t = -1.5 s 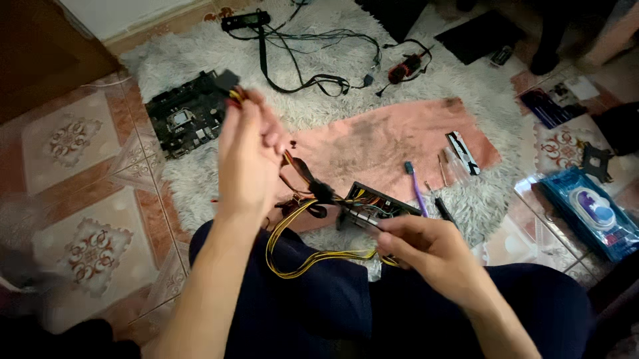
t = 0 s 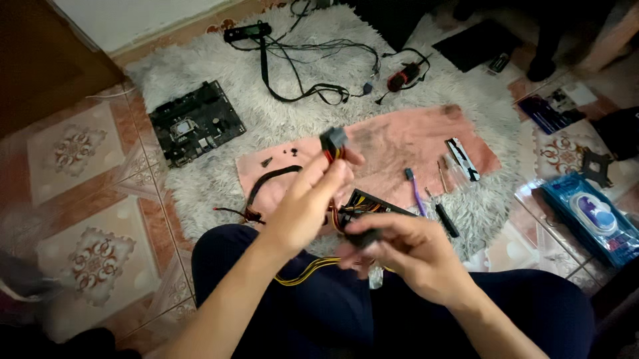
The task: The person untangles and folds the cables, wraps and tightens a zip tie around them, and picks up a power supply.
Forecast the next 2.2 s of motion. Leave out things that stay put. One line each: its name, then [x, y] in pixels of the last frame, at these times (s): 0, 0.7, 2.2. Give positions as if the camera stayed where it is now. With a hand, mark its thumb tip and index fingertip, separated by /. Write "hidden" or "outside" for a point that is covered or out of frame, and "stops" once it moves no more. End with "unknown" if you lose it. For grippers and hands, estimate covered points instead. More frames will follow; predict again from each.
power supply cable bundle with black connectors: [334, 170] [364, 199] [344, 145]
left hand: [342, 165]/[364, 170] [383, 218]/[387, 194] [344, 152]/[360, 148]
right hand: [364, 248]/[348, 231] [379, 203]/[376, 197] [357, 134]/[340, 134]

